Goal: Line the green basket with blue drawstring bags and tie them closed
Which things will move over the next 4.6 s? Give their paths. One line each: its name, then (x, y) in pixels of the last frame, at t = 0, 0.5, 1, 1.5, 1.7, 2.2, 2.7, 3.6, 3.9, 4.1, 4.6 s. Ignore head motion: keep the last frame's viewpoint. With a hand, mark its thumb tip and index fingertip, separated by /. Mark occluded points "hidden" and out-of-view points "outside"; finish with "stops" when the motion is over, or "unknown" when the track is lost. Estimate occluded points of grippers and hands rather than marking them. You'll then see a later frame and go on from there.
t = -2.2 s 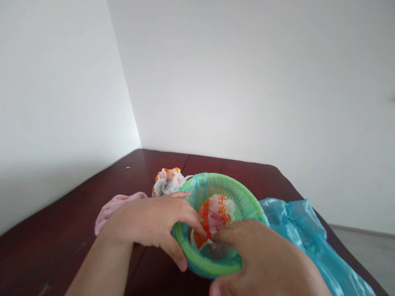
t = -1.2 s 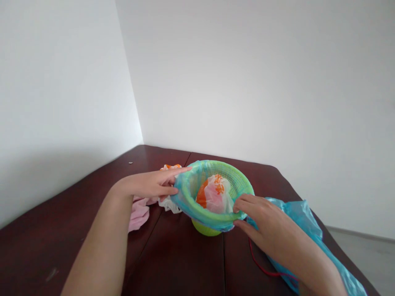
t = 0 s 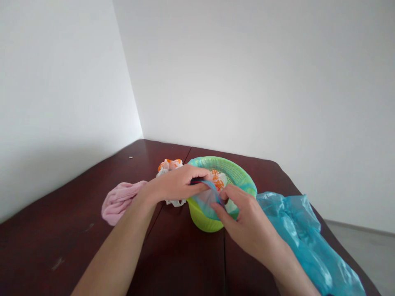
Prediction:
filled blue drawstring bag: (218, 189) (219, 202) (218, 195) (221, 192) (219, 191) (216, 194) (218, 202) (218, 199) (217, 191) (226, 189) (227, 201)
left hand: (211, 186)/(201, 191) (202, 176)/(198, 177) (185, 155)/(188, 157) (183, 145)/(184, 152) (181, 138)/(184, 145) (180, 137)/(180, 148) (174, 139)/(186, 145) (162, 138)/(172, 137) (149, 120)/(178, 111) (166, 127)/(185, 118) (160, 138)/(222, 154)
right hand: (216, 201)/(221, 209) (226, 231)/(224, 236) (256, 188)/(256, 193) (262, 168)/(261, 173) (263, 166)/(257, 162) (280, 216)/(262, 220) (238, 195)/(241, 201) (247, 184)/(246, 193) (310, 164)/(297, 164) (312, 169)/(325, 142) (357, 175)/(304, 143)

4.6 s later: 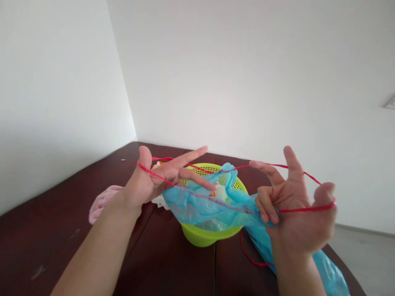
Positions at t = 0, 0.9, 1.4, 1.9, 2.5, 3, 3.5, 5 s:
filled blue drawstring bag: (211, 201) (217, 215) (209, 208) (209, 209) (221, 200) (238, 206) (219, 204) (226, 208)
left hand: (144, 141)/(209, 156) (194, 185)/(215, 156) (174, 151)/(187, 169) (152, 133)/(156, 153) (271, 277)/(267, 250) (225, 251)/(221, 251) (182, 167)/(197, 182) outside/(240, 181)
right hand: (325, 176)/(283, 146) outside/(206, 241) (214, 229)/(225, 241) (295, 218)/(225, 216) (339, 190)/(320, 226) (345, 183)/(342, 220) (325, 179)/(344, 231) unknown

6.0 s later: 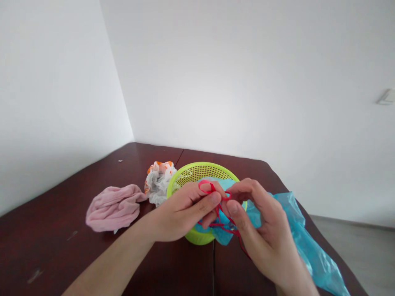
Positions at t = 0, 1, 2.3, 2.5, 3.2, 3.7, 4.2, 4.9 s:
filled blue drawstring bag: (217, 210) (204, 216) (210, 203) (207, 222) (202, 195) (224, 219) (209, 202) (207, 210)
left hand: (223, 193)/(221, 215) (198, 164)/(203, 179) (207, 253)/(205, 249) (204, 243)/(218, 225) (233, 289)/(245, 291) (223, 250)/(213, 259) (201, 175)/(196, 185) (197, 171)/(198, 206)
right hand: (224, 206)/(227, 208) (261, 204)/(257, 219) (228, 215)/(214, 198) (220, 211)/(203, 210) (217, 232)/(215, 245) (259, 171)/(254, 186) (263, 165)/(254, 178) (258, 177)/(248, 195)

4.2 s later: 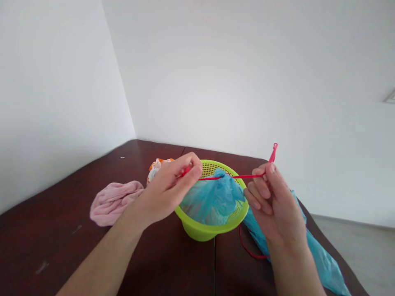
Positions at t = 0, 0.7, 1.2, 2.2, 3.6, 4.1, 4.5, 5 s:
green plastic basket: (209, 206) (209, 206) (209, 206) (209, 206) (183, 213) (176, 212) (183, 208) (186, 207)
filled blue drawstring bag: (213, 199) hidden hidden hidden (158, 194) (163, 182) (231, 145) (245, 159)
left hand: (205, 171)/(199, 182) (202, 167)/(202, 202) (218, 220)/(218, 189) (212, 192)/(203, 191) (181, 202)/(190, 177) (175, 203)/(188, 172) (177, 203)/(189, 178) (176, 204)/(189, 178)
right hand: (267, 163)/(258, 175) (263, 175)/(252, 192) (257, 179)/(246, 199) (266, 175)/(254, 194) (232, 162)/(228, 147) (226, 165)/(235, 126) (244, 145)/(253, 113) (249, 159)/(250, 141)

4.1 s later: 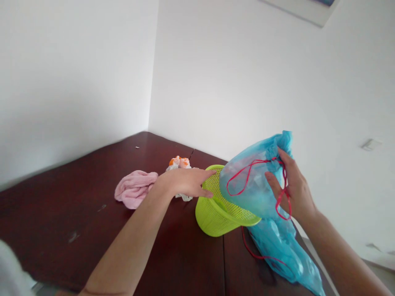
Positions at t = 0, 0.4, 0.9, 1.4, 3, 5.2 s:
green plastic basket: (223, 204) (227, 201) (229, 201) (230, 200) (232, 199) (234, 205)
filled blue drawstring bag: (256, 178) (274, 161) (262, 171) hidden (259, 183) (259, 183)
pink cloth: (134, 188) (134, 188) (134, 188) (134, 188) (134, 188) (216, 181)
left hand: (212, 198)/(218, 174) (212, 198)/(217, 179) (211, 199)/(217, 179) (211, 198)/(216, 178) (210, 195)/(214, 178) (238, 220)/(218, 186)
right hand: (265, 174)/(276, 148) (268, 161)/(281, 139) (258, 172)/(261, 157) unknown

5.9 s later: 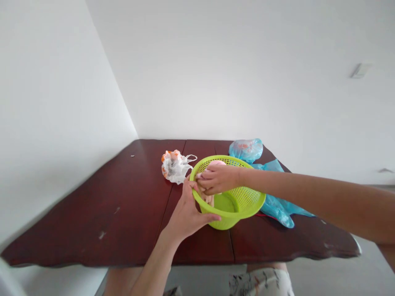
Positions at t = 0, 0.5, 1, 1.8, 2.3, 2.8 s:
green plastic basket: (227, 192) (227, 189) (225, 189) (242, 186) (220, 184) (221, 181)
pink cloth: (211, 178) (219, 187) (227, 197) (344, 203) (260, 236) (220, 251)
left hand: (222, 217)/(199, 192) (228, 210)/(203, 193) (223, 207)/(203, 189) (222, 205)/(210, 180) (216, 197)/(207, 188) (220, 282)/(232, 268)

